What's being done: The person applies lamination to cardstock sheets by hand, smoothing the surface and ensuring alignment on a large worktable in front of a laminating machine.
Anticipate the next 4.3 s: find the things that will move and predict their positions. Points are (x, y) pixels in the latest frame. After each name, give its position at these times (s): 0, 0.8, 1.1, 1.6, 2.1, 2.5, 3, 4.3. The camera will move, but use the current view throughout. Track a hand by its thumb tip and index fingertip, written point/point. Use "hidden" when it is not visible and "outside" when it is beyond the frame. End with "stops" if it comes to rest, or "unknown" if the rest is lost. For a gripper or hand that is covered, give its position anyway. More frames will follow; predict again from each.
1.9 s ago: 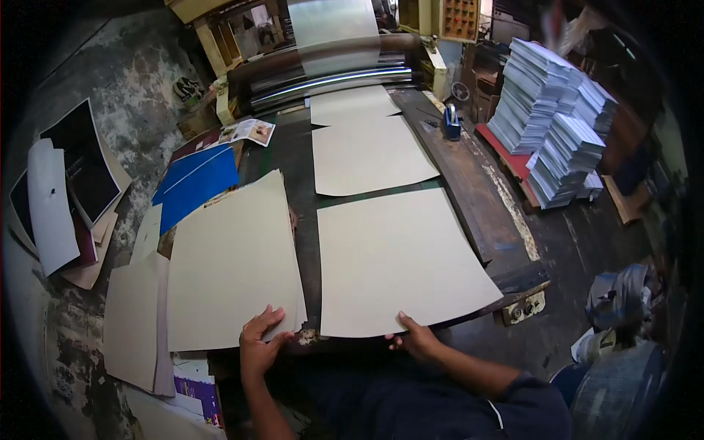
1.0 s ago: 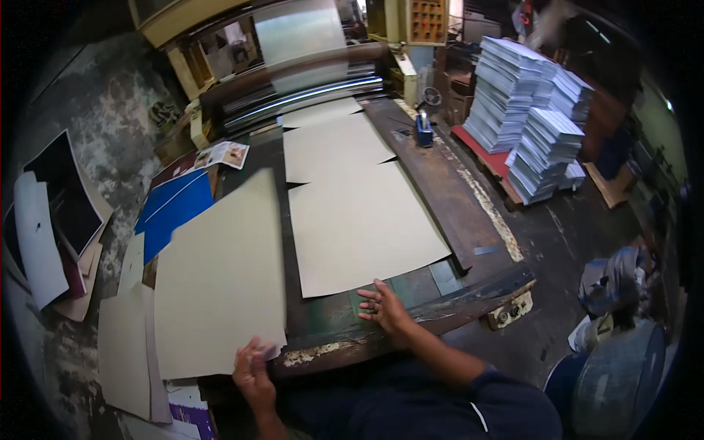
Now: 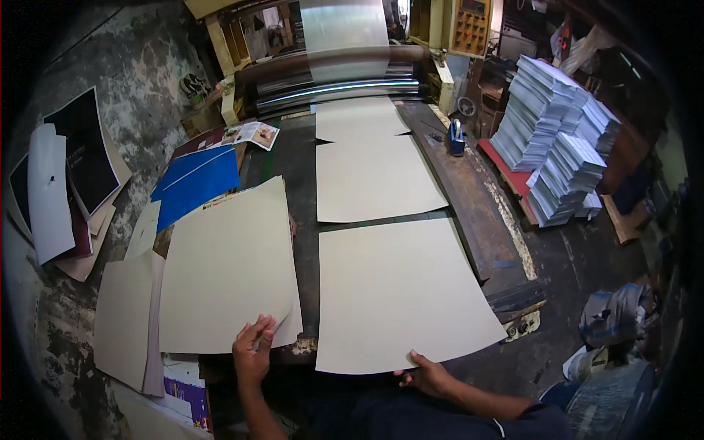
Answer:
cream cardstock sheet: (398, 295) (389, 233) (392, 216) (392, 216) (392, 216) (392, 216) (392, 216) hidden
cream cardstock sheet: (228, 269) (228, 274) (261, 264) (360, 294) (384, 299) (394, 273) (388, 238) (357, 111)
cream cardstock sheet: hidden hidden hidden (232, 277) (232, 277) (232, 277) (232, 277) (393, 286)
left hand: (273, 332)/(269, 319) (243, 323)/(253, 316) (296, 354)/(299, 349) (320, 383)/(317, 380) (352, 415)/(351, 410) (349, 398)/(344, 396) (292, 305)/(276, 278) (301, 350)/(284, 321)
right hand: (413, 350)/(399, 357) (410, 278)/(396, 284) (403, 282)/(386, 280) (417, 323)/(406, 331) (416, 353)/(403, 364) (415, 318)/(399, 329) (413, 281)/(398, 290) (411, 331)/(400, 339)

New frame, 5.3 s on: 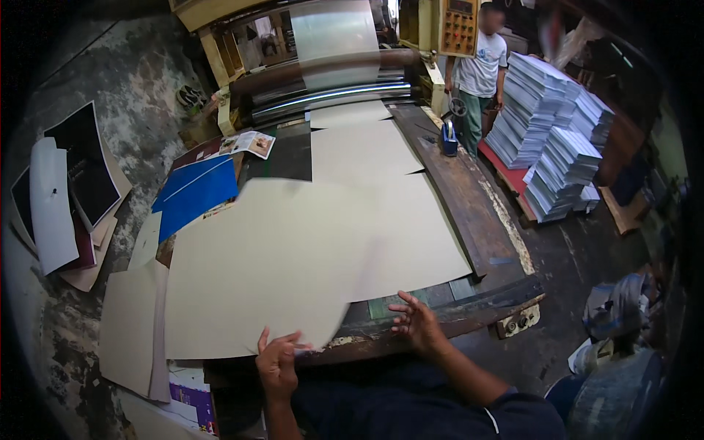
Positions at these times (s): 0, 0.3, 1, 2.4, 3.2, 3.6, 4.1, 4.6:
cream cardstock sheet: (280, 264) (365, 278) (401, 302) (357, 191) stops
cream cardstock sheet: hidden (229, 280) (229, 280) (324, 261) (391, 305) (383, 290) (378, 252) (348, 193)
cream cardstock sheet: hidden hidden hidden (206, 291) (206, 291) (230, 280) (227, 281) (331, 269)
left hand: (283, 341)/(300, 344) (329, 365)/(323, 346) (287, 336)/(282, 326) (329, 366)/(328, 359) (294, 346)/(283, 331) (275, 328)/(278, 326) (252, 329)/(263, 323) (332, 369)/(331, 362)
right hand: (414, 300)/(400, 294) (416, 314)/(407, 311) (421, 352)/(409, 357) (423, 302)/(400, 298) (422, 353)/(411, 361) (417, 343)/(404, 351) (412, 299)/(397, 307) (419, 298)/(403, 296)

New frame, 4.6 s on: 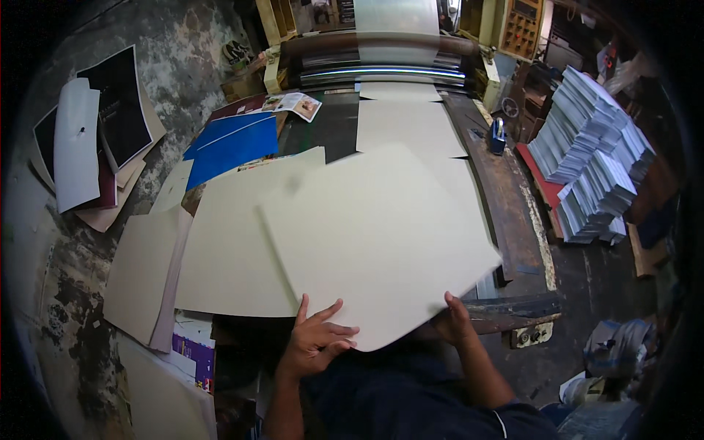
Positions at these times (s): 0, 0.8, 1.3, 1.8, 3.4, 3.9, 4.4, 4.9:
cream cardstock sheet: (374, 242) (424, 294) (423, 269) (420, 238) (392, 97) (392, 97) (392, 97) hidden
cream cardstock sheet: (225, 247) (225, 247) (258, 237) (253, 235) (422, 277) (415, 233) (385, 164) (385, 164)
cream cardstock sheet: hidden hidden hidden hidden (264, 234) (215, 240) (216, 211) (237, 209)
left hand: (351, 346)/(350, 339) (316, 313)/(308, 297) (303, 293)/(302, 291) (286, 295)/(296, 290) (302, 294)/(287, 286) (312, 302)/(303, 291) (272, 301)/(271, 293) (313, 302)/(305, 299)
right hand: (447, 289)/(430, 284) (437, 349)/(422, 353) (435, 325)/(420, 333) (442, 300)/(425, 302) (435, 333)/(419, 340) (441, 286)/(429, 293) (332, 188)/(319, 188) (271, 186)/(276, 157)

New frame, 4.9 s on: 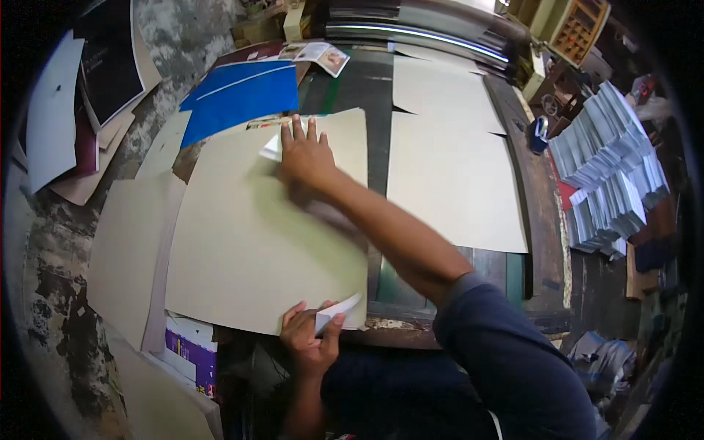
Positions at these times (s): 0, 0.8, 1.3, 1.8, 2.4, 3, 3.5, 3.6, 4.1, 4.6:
cream cardstock sheet: (259, 225) (295, 236) (579, 358) (542, 255) (541, 149) stops
cream cardstock sheet: hidden hidden (273, 233) (279, 237) (276, 235) (490, 296) (482, 246) (481, 237) (514, 94) (514, 94)
cream cardstock sheet: hidden hidden hidden hidden hidden (272, 235) (272, 235) (272, 235) (419, 233) (452, 284)
left hand: (343, 318)/(332, 312) (272, 323)/(282, 319) (350, 342)/(334, 305) (320, 318)/(314, 299) (262, 322)/(277, 312) (348, 343)/(328, 309) (332, 321)/(324, 309) (328, 319)/(319, 309) (380, 364)/(374, 349) (344, 330)/(330, 307)
right hand: (285, 157)/(294, 119) (452, 239)/(438, 233) (448, 314)/(437, 317) (453, 250)/(436, 254) (450, 226)/(436, 224) (442, 336)/(425, 339) (449, 283)/(429, 288) (449, 276)/(431, 280) (467, 296)/(442, 283) (447, 350)/(434, 352)

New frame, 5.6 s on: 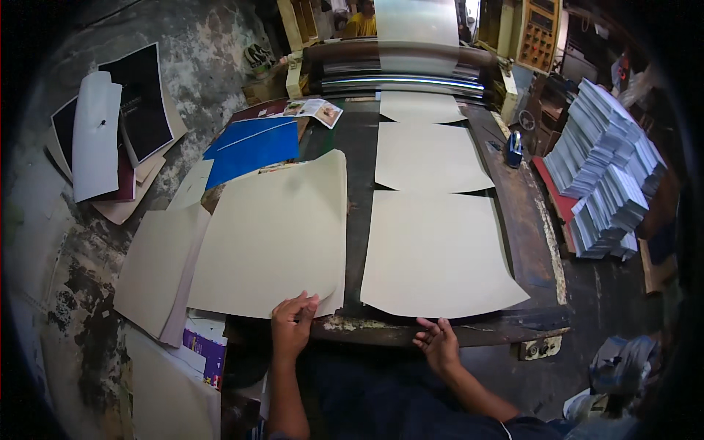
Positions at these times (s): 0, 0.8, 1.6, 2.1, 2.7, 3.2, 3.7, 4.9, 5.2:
cream cardstock sheet: (437, 251) (451, 166) stops
cream cardstock sheet: (273, 240) (276, 238) (433, 279) (441, 260) (436, 233) (436, 212) (426, 104) stops
cream cardstock sheet: hidden hidden (281, 237) (279, 239) (276, 236) (276, 236) (314, 226) (437, 225) (436, 159)
cream cardstock sheet: hidden hidden hidden hidden hidden hidden hidden (271, 230) (311, 229)
left hand: (318, 305)/(315, 302) (279, 293)/(291, 288) (335, 327)/(326, 293) (312, 295)/(314, 285) (324, 302)/(321, 293) (322, 306)/(320, 298) (329, 312)/(329, 304) (261, 286)/(273, 281) (320, 303)/(325, 309)
right hand: (442, 319)/(431, 316) (479, 373)/(443, 370) (435, 340)/(422, 348) (438, 316)/(423, 322) (420, 285)/(416, 277) (432, 195)/(444, 187) (418, 271)/(405, 269) (438, 269)/(421, 274) (440, 268)/(427, 270)

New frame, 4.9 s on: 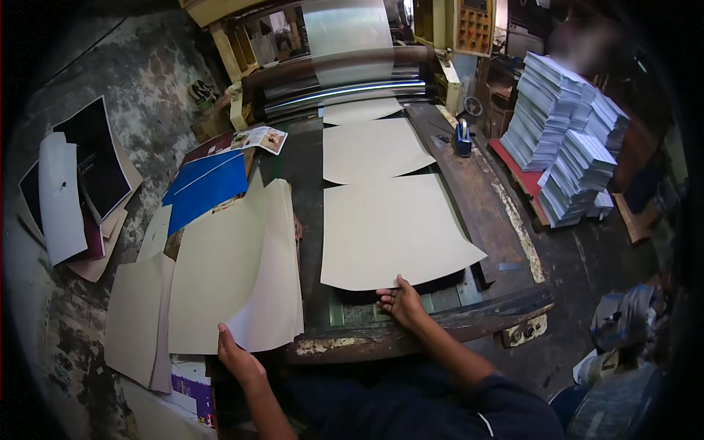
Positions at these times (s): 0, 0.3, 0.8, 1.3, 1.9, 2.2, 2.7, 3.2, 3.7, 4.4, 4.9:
cream cardstock sheet: (394, 231) (382, 166) stops
cream cardstock sheet: (225, 269) (260, 262) (376, 280) (404, 293) (398, 251) (401, 235) (398, 209) (393, 167) stops
cream cardstock sheet: hidden hidden (227, 278) (236, 271) (252, 257) (263, 249) (261, 249) (241, 259) (372, 270) (393, 235) (390, 209)
left hand: (224, 325)/(235, 318) (277, 334)/(286, 338) (312, 360)/(297, 337) (286, 341)/(278, 328) (253, 335)/(251, 329) (258, 332)/(257, 332) (270, 335)/(269, 334) (251, 332)/(257, 326) (324, 367)/(311, 342) (279, 330)/(281, 327) (245, 330)/(256, 326)
right hand: (399, 276)/(383, 284) (399, 276)/(388, 279) (406, 335)/(397, 339) (407, 354)/(395, 360) (394, 317)/(381, 319) (384, 312)/(378, 309) (379, 203)/(390, 191) (380, 270)/(375, 265) (398, 328)/(389, 333) (397, 282)/(383, 293) (390, 262)/(383, 263)

